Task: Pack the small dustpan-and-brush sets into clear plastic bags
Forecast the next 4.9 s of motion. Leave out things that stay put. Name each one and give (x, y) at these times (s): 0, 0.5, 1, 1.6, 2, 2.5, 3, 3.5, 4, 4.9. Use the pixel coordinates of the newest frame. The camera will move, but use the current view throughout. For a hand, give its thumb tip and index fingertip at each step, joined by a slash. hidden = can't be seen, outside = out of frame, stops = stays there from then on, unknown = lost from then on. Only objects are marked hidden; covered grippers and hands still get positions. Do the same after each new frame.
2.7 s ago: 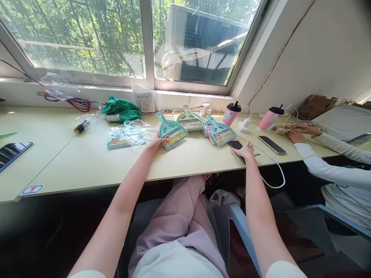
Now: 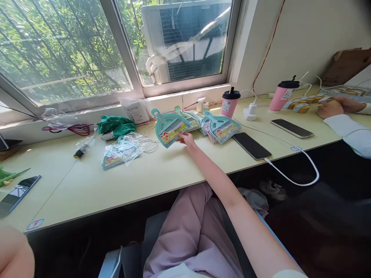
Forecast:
teal dustpan-and-brush set: (172, 128) (175, 131) (173, 130) (166, 137) (164, 141) (167, 131) (176, 124) (171, 130) (170, 130) (174, 129)
clear plastic bag: (130, 147) (130, 147) (132, 148) (133, 144) (128, 135) (134, 115) (155, 121) (152, 128) (158, 129) (164, 129)
right hand: (176, 132)/(181, 135) (177, 134)/(181, 136) (176, 134)/(181, 136) (173, 140)/(175, 140) (171, 143)/(173, 142) (172, 137)/(175, 137) (178, 130)/(184, 133) (176, 135)/(180, 136) (180, 131)/(183, 132) (179, 131)/(183, 132)

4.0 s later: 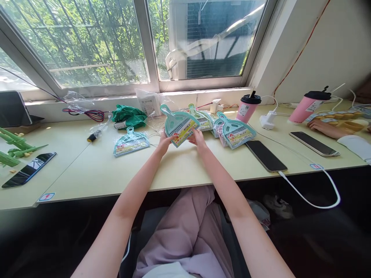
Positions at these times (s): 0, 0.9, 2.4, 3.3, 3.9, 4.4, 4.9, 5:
teal dustpan-and-brush set: (180, 127) (184, 126) (189, 119) (201, 118) (195, 118) (196, 118) (207, 118) (207, 118)
clear plastic bag: (168, 124) (174, 125) (189, 116) (201, 117) (193, 117) (193, 116) (206, 119) (206, 119)
left hand: (179, 136)/(172, 126) (182, 138)/(176, 128) (172, 108)/(185, 108) (186, 119)/(191, 123) (187, 119)/(185, 119) (184, 120)/(187, 119) (192, 128)/(193, 136) (192, 129)/(193, 138)
right hand: (190, 129)/(193, 130) (189, 129)/(193, 131) (194, 124)/(196, 125) (206, 124)/(205, 125) (203, 123)/(202, 124) (202, 125)/(204, 124) (211, 125)/(213, 122) (212, 126)/(215, 123)

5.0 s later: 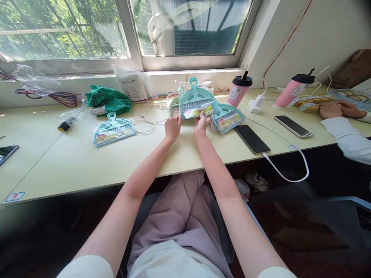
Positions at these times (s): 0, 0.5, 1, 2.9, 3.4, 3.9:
teal dustpan-and-brush set: (197, 102) (195, 101) (189, 102) (198, 100) (198, 102) (197, 104)
clear plastic bag: (197, 102) (195, 101) (189, 102) (198, 100) (198, 102) (197, 104)
left hand: (181, 114)/(183, 124) (178, 106)/(176, 106) (184, 114)/(175, 105) (187, 113)/(187, 117) unknown
right hand: (202, 111)/(205, 107) (200, 112)/(206, 106) (200, 111)/(200, 106) (210, 109)/(207, 111) (211, 108)/(206, 109) (210, 111)/(209, 109)

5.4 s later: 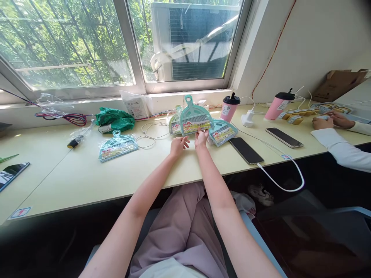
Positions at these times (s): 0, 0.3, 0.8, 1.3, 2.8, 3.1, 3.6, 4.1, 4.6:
teal dustpan-and-brush set: (195, 118) (197, 116) (184, 120) stops
clear plastic bag: (195, 118) (197, 116) (184, 120) stops
left hand: (188, 136)/(190, 144) (187, 133)/(187, 144) (178, 123)/(178, 122) (187, 133)/(179, 128) (186, 131)/(179, 123) (186, 131)/(179, 123) (186, 134)/(183, 132) (185, 134)/(182, 131) (187, 132)/(181, 130)
right hand: (200, 125)/(203, 121) (200, 126)/(204, 120) (190, 128)/(194, 121) (192, 129)/(194, 123) (192, 128)/(193, 124) stops

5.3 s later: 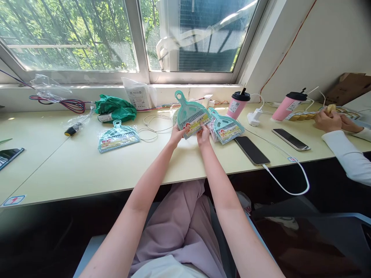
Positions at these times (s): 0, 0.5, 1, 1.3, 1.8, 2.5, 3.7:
teal dustpan-and-brush set: (191, 117) (190, 116) (189, 117) (186, 116) (164, 121) (173, 123) (186, 118)
clear plastic bag: (191, 117) (190, 116) (189, 117) (186, 116) (163, 123) (172, 124) (186, 119)
left hand: (192, 128)/(187, 125) (191, 126)/(185, 124) (190, 126)/(184, 124) (184, 125)/(180, 123) (158, 128)/(159, 125) (168, 134)/(167, 130) (180, 141)/(180, 120)
right hand: (200, 123)/(201, 120) (196, 123)/(199, 120) (195, 123)/(198, 119) (197, 122)/(196, 121) (189, 127)/(182, 121) (186, 120)/(186, 123) (198, 124)/(196, 123)

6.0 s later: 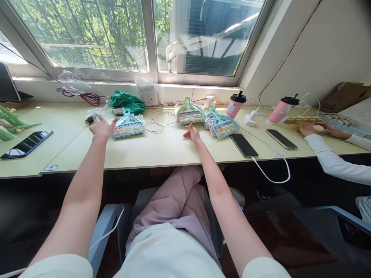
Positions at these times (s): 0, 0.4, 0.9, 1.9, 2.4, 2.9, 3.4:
light green dustpan-and-brush set: (190, 114) (190, 114) (190, 114) (190, 114) (183, 113) (173, 123) (165, 112)
left hand: (118, 118)/(98, 116) (137, 124)/(132, 117) (141, 115)/(139, 110) (127, 104)/(125, 97) (173, 120)/(169, 120) unknown
right hand: (189, 120)/(183, 128) (188, 121)/(182, 130) (186, 122)/(183, 132) (195, 121)/(194, 115) (193, 120)/(194, 118) (186, 121)/(186, 119) (185, 123)/(185, 117)

